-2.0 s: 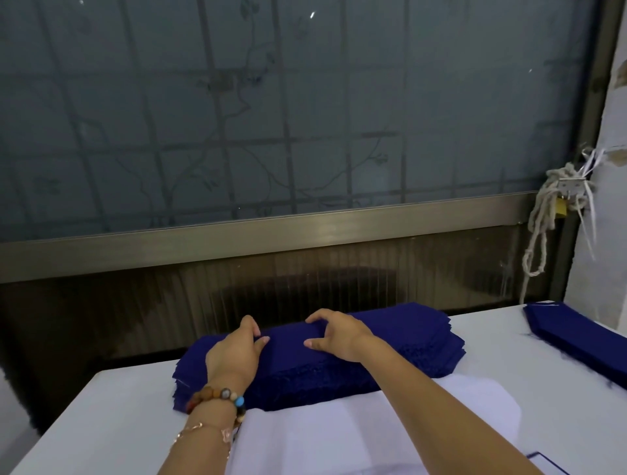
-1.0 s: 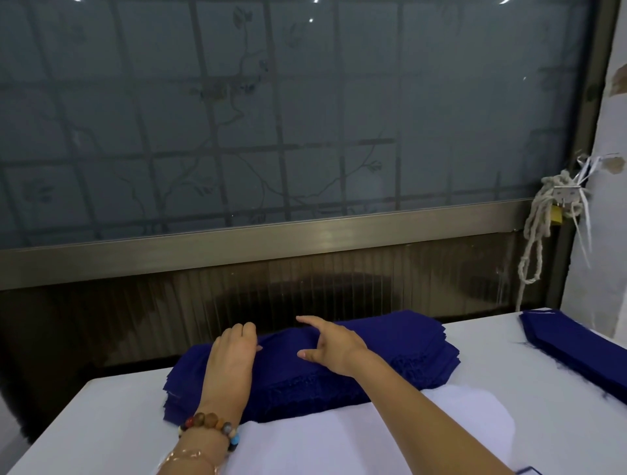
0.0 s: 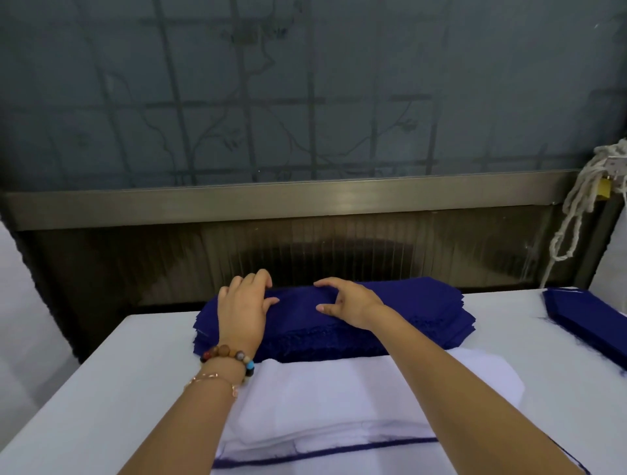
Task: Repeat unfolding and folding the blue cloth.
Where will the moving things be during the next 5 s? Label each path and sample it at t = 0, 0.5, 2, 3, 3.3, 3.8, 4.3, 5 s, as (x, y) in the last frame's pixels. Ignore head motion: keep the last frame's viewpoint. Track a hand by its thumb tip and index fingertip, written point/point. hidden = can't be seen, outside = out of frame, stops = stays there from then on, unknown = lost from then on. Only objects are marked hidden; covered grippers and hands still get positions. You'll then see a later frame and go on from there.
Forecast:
left hand: (276, 293)/(270, 285) (270, 294)/(263, 298) (218, 293)/(223, 294) (233, 311)/(215, 293) (220, 308)/(215, 307) (210, 305)/(205, 290) (212, 310)/(220, 297) (206, 309)/(208, 299)
right hand: (317, 304)/(317, 280) (317, 306)/(318, 278) (318, 306)/(314, 282) (307, 297)/(298, 274) (286, 300)/(273, 274) (291, 298)/(269, 279) (294, 299)/(269, 276) (323, 299)/(327, 288)

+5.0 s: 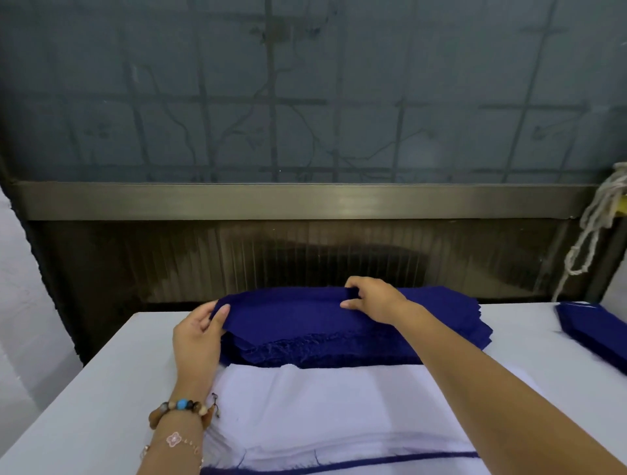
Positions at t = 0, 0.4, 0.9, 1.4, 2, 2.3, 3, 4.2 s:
blue cloth piece: (338, 311) (340, 307) (339, 290) (359, 423) outside outside outside outside
left hand: (222, 307)/(224, 298) (224, 307)/(226, 302) (203, 276)/(206, 275) (170, 430)/(175, 444) outside outside outside outside
right hand: (340, 303)/(343, 292) (444, 301)/(458, 298) (477, 291)/(477, 287) (568, 429)/(566, 438) (583, 474)/outside outside/(590, 468) outside/(565, 464) outside/(578, 463)

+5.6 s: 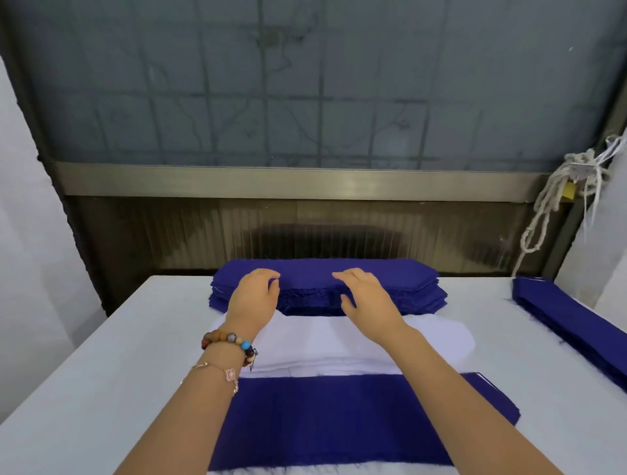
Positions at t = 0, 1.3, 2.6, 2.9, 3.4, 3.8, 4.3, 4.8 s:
left hand: (273, 278)/(274, 269) (256, 269)/(225, 262) (211, 256)/(211, 260) (235, 268)/(221, 262) (227, 258)/(222, 261) (222, 256)/(226, 251) (220, 266)/(228, 261) (221, 267)/(226, 262)
right hand: (342, 292)/(334, 268) (316, 274)/(319, 259) (318, 273)/(319, 259) (318, 272)/(319, 259) (318, 272)/(320, 258) (317, 273)/(325, 245) (348, 271)/(353, 262) (417, 270)/(425, 275)

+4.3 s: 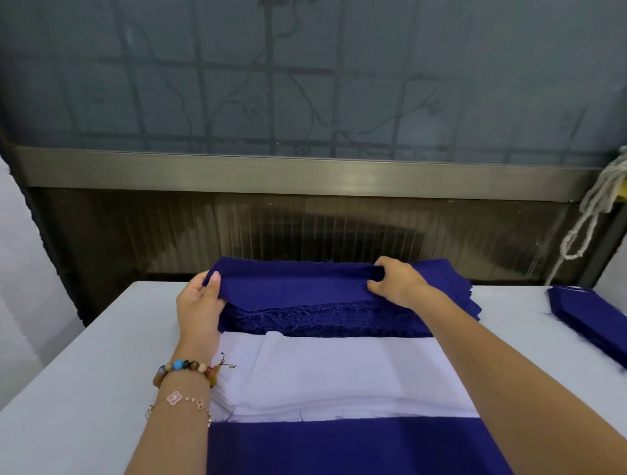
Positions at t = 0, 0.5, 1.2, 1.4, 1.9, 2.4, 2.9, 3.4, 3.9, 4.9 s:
blue cloth piece: (335, 284) (336, 283) (343, 281) (351, 284) (367, 405) outside outside outside outside outside
left hand: (214, 275)/(223, 268) (216, 276)/(221, 268) (210, 274)/(211, 266) (207, 270)/(209, 261) (172, 372)/(185, 374) (165, 457)/(186, 454) (189, 470)/(205, 447) outside/(191, 443) (181, 472)/(174, 432) (272, 356)/(270, 327)
right hand: (366, 280)/(371, 269) (446, 280)/(455, 286) (468, 271)/(456, 267) (488, 283)/(476, 279) (547, 373)/(532, 376) (581, 455)/(556, 448) (562, 454)/(581, 397) (558, 463)/(541, 425) (568, 464)/(559, 440) (390, 367)/(387, 352)

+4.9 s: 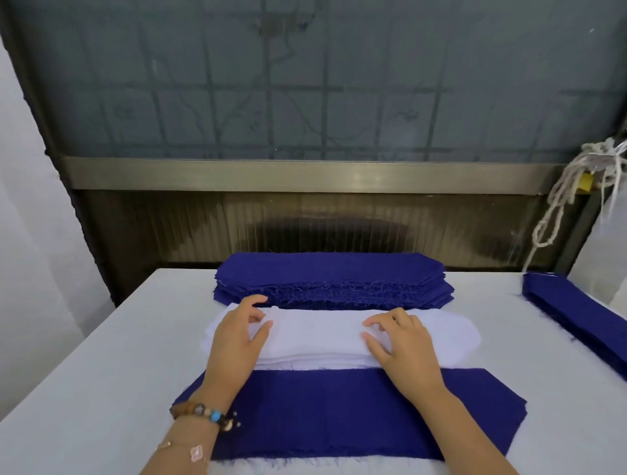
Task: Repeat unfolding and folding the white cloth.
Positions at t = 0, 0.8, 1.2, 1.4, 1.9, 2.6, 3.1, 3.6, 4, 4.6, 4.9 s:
white cloth piece: (339, 332) (338, 336) (339, 336) (338, 335) (340, 334) (344, 338) (344, 339) (342, 339) (342, 380) (344, 402) (339, 406)
left hand: (270, 322)/(269, 299) (272, 324)/(276, 323) (270, 325)/(262, 330) (262, 321)/(258, 318) (255, 318)/(256, 318) (241, 315)/(246, 313) (239, 317)/(245, 316) (227, 317)/(234, 314) (234, 355)/(236, 353) (230, 385)/(222, 385) (227, 387)/(211, 387)
right hand: (365, 331)/(365, 321) (372, 324)/(374, 298) (370, 330)/(372, 316) (397, 329)/(400, 321) (418, 325)/(429, 326) (453, 314)/(478, 314) (465, 315)/(482, 288) (471, 316)/(478, 299) (489, 366)/(480, 351) (486, 372)/(480, 358) (492, 379)/(481, 360)

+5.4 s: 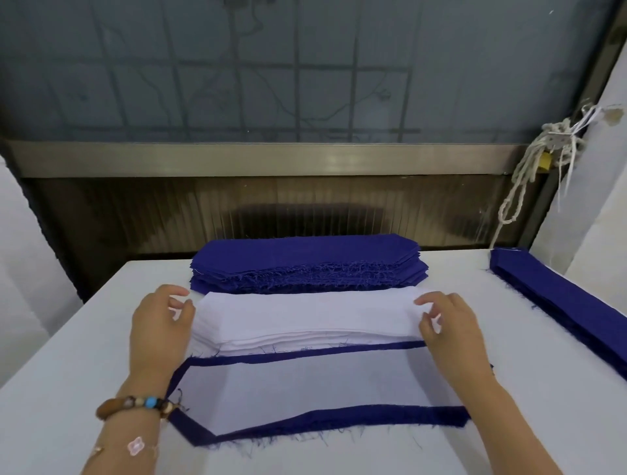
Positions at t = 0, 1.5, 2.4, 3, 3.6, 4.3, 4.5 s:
white cloth piece: (315, 312) (317, 312) (320, 312) (317, 312) (325, 322) (323, 378) (322, 379)
left hand: (186, 302)/(185, 295) (226, 314)/(238, 305) (218, 294)/(226, 295) (212, 294)/(197, 266) (216, 310)/(220, 287) (216, 375)/(214, 364) (212, 375)/(211, 365)
right hand: (425, 316)/(417, 303) (330, 298)/(328, 277) (420, 292)/(436, 292) (425, 289)/(438, 283) (449, 299)/(454, 298) (443, 331)/(456, 345) (447, 337)/(458, 343)

